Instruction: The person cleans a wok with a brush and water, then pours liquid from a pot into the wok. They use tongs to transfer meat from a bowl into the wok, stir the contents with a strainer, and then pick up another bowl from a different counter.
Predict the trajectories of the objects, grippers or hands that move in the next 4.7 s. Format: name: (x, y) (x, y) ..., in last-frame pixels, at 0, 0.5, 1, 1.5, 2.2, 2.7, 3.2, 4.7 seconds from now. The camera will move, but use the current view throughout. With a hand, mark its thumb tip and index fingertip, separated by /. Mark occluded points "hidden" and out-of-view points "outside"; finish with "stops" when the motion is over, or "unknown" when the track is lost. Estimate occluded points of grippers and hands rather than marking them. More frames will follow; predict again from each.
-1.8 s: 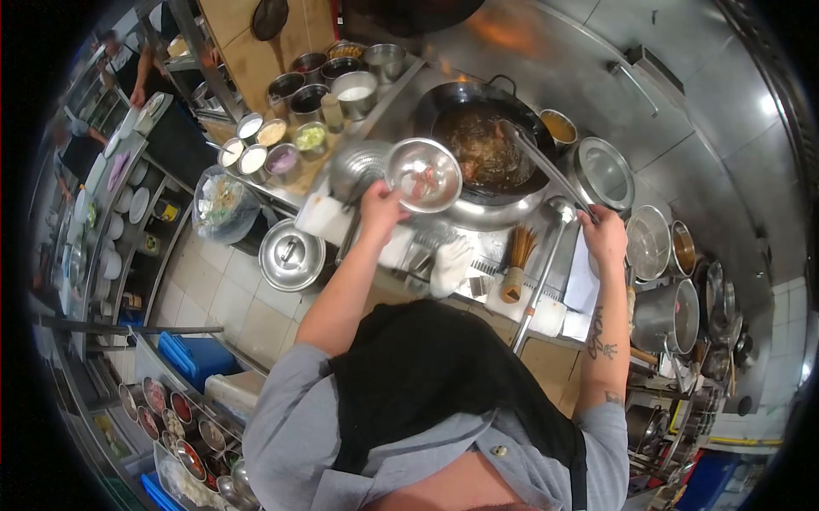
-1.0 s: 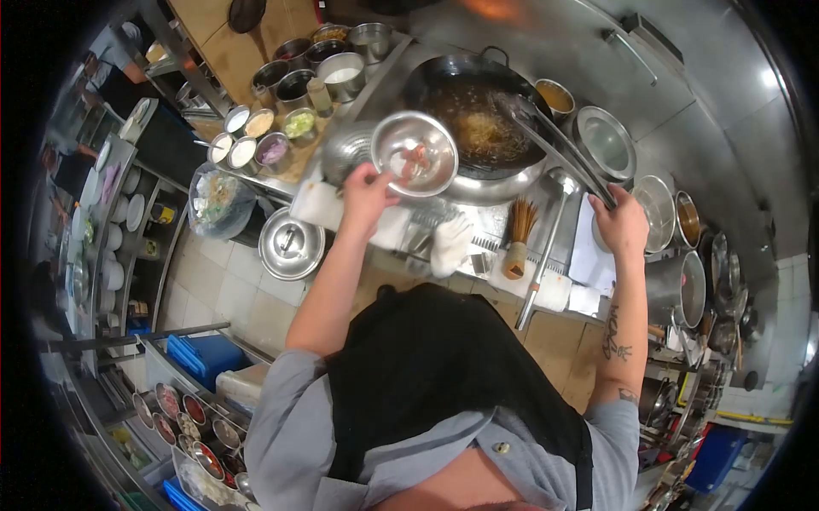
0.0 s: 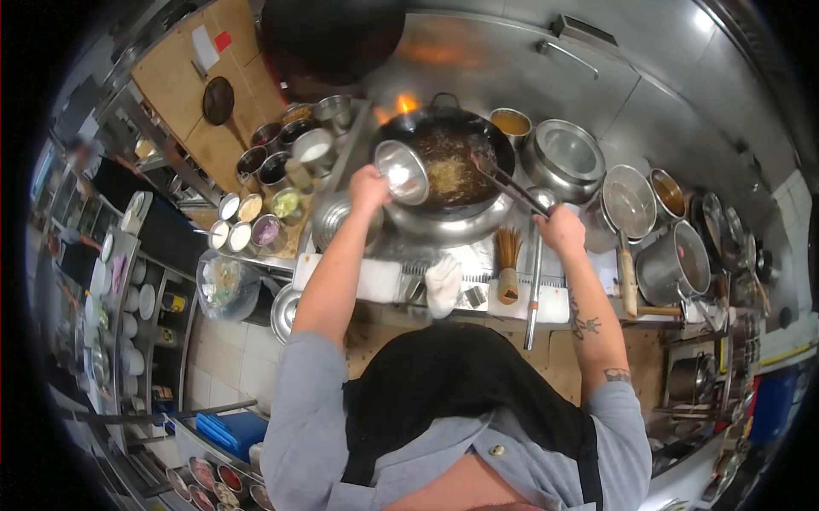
small shiny steel bowl: (401, 172) (422, 170) (401, 173) (358, 228) (517, 328) (613, 436) (646, 507) (646, 507)
long metal tongs: (512, 187) (484, 208) (504, 198) (562, 255) (552, 275) stops
wooden-handled mesh strainer: (628, 203) (628, 203) (628, 203) (628, 203) (628, 203) (628, 203) (628, 203) (452, 170)
left hand: (385, 178)/(383, 180) (400, 176)/(394, 182) (378, 179)/(374, 184) (328, 248)/(323, 254) (469, 301)/(461, 301) (583, 406)/(583, 403) (605, 289)/(603, 301) (359, 259)/(373, 228)
right hand: (540, 219)/(554, 215) (524, 240)/(531, 223) (535, 232)/(545, 221) (552, 295)/(566, 296) (505, 382)/(505, 381) (591, 451)/(588, 446) (631, 494)/(627, 487) (556, 409)/(553, 405)

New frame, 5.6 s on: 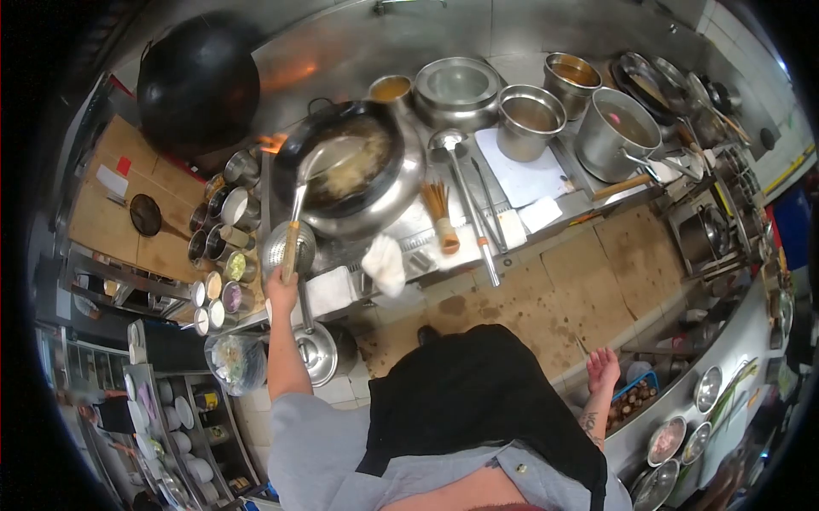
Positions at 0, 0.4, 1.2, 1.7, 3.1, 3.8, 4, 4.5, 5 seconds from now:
long metal tongs: (488, 202) (488, 202) (488, 202) (488, 202) (477, 151) (375, 213) (356, 128) (332, 130) (342, 171)
steel bowl for pale pink meat: (665, 441) (665, 441) (667, 441) (624, 344) (321, 255) (315, 259) (306, 262) (304, 278) (294, 270)
left hand: (295, 275)/(283, 265) (299, 262)/(289, 250) (291, 261)/(274, 246) (394, 280)/(393, 271) (322, 286)/(321, 295) (317, 285)/(313, 296) (310, 285)/(309, 293) (309, 301)/(309, 312) (303, 294)/(302, 303)
right hand: (611, 349)/(607, 346) (608, 348)/(604, 345) (665, 425)/(658, 416) (613, 371)/(615, 365) (518, 201)/(522, 185) (425, 191)/(418, 168) (404, 120)/(411, 95) (360, 118)/(376, 100) (368, 151)/(359, 125)

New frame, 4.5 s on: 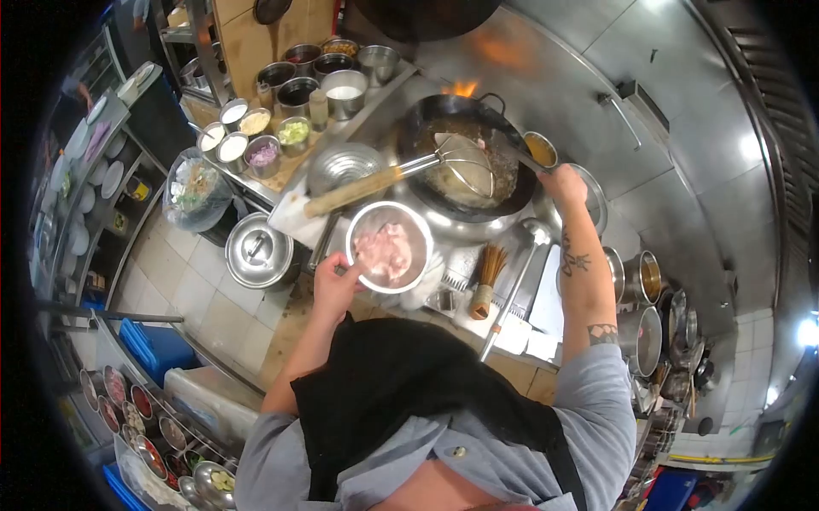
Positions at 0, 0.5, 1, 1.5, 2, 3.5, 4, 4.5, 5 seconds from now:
long metal tongs: (505, 147) (517, 214) (493, 212) (537, 179) (532, 173) (503, 142) (513, 148) (476, 216) (552, 156)
steel bowl for pale pink meat: (389, 247) (385, 227) (395, 222) (384, 230) (385, 227) (372, 227) (383, 222) (397, 224) (387, 220)
left hand: (364, 263)/(354, 271) (362, 248)/(352, 254) (373, 243)/(365, 247) (364, 249)/(357, 256) (364, 247)/(356, 252) (350, 246)/(345, 252) (360, 242)/(355, 246) (372, 243)/(362, 248) (363, 239)/(358, 246)
right hand: (542, 175)/(561, 175) (569, 245)/(580, 218) (549, 246)/(560, 227) (562, 206)/(575, 209) (571, 218)/(587, 203) (532, 160)/(552, 160) (560, 191)/(578, 174) (534, 247)/(546, 224) (590, 193)/(605, 189)

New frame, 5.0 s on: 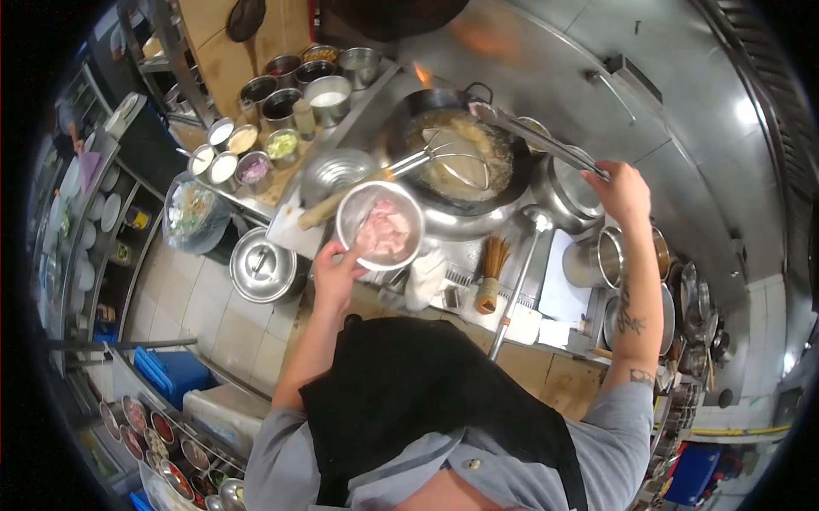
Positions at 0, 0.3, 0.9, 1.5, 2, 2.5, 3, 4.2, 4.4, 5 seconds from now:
long metal tongs: (543, 141) (532, 154) (530, 143) (488, 186) (492, 123) (497, 135) (462, 205) (525, 130) (512, 126) (465, 211)
steel bowl for pale pink meat: (380, 225) (365, 231) (371, 230) (373, 219) (361, 239) (369, 224) (383, 210) (357, 233) (360, 224) (372, 219)
left hand: (358, 246)/(353, 254) (343, 256)/(340, 264) (349, 254)/(344, 261) (357, 245)/(351, 253) (345, 260)/(339, 269) (354, 246)/(346, 256) (369, 237)/(363, 242) (338, 260)/(335, 266) (342, 251)/(339, 257) (356, 251)/(348, 257)
right hand: (586, 175)/(601, 170) (562, 176)/(579, 176) (575, 183)/(591, 167) (549, 217)/(560, 194) (526, 142)/(543, 136) (551, 175)/(567, 156) (520, 232)/(530, 210) (544, 151)/(562, 152) (554, 168)/(574, 156) (524, 235)/(536, 214)

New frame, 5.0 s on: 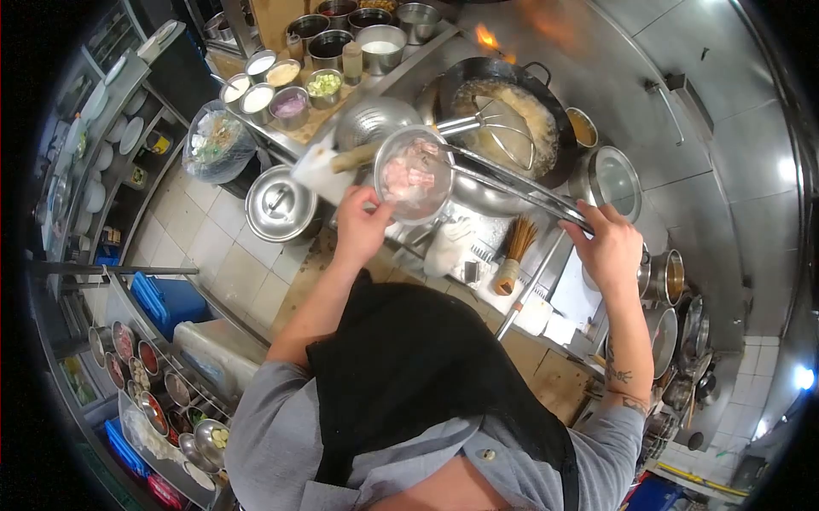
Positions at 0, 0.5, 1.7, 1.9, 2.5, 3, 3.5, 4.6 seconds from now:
long metal tongs: (516, 187) (600, 166) (510, 210) (530, 194) (561, 122) (554, 103) (498, 210) (559, 107)
steel bowl for pale pink meat: (413, 174) (409, 180) (416, 188) (413, 186) (401, 195) (398, 196) (418, 171) (386, 198)
left hand: (389, 204)/(379, 209) (387, 204)/(381, 210) (392, 210)/(383, 217) (389, 209)/(382, 214) (379, 219)/(372, 227) (376, 223)/(368, 232) (395, 202)/(386, 211) (365, 225)/(358, 232)
right hand: (570, 225)/(586, 207) (628, 212)/(643, 211) (569, 246)/(580, 224) (588, 238)/(602, 220) (590, 154)/(606, 155) (579, 137)/(599, 143) (560, 248)/(575, 225) (579, 133)/(597, 137)

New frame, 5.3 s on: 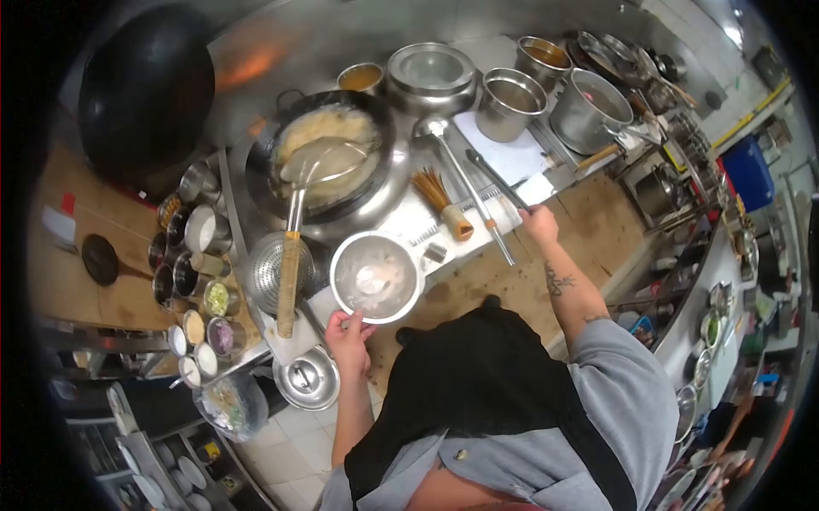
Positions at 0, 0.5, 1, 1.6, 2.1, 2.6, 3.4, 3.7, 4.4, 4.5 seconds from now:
long metal tongs: (499, 181) (482, 183) stops
steel bowl for pale pink meat: (376, 277) (478, 276) (626, 334) (665, 392) (665, 392) hidden hidden hidden hidden hidden
short metal tongs: hidden hidden hidden hidden hidden hidden hidden hidden (417, 266) (537, 268)
left hand: (357, 313)/(354, 318) (454, 304)/(448, 309) (622, 330)/(619, 331) (621, 351)/(617, 348) (545, 343)/(546, 328) (301, 317)/(281, 305) (290, 307)/(282, 315) (288, 306)/(283, 316) (437, 308)/(439, 307) (528, 313)/(528, 313)
right hand: (520, 211)/(530, 211) (547, 253)/(549, 244) (567, 365)/(563, 365) (556, 361)/(553, 358) (529, 364)/(526, 362) (471, 307)/(472, 295) (456, 323)/(451, 314) (491, 333)/(486, 333) (537, 340)/(527, 323) (563, 333)/(552, 314)

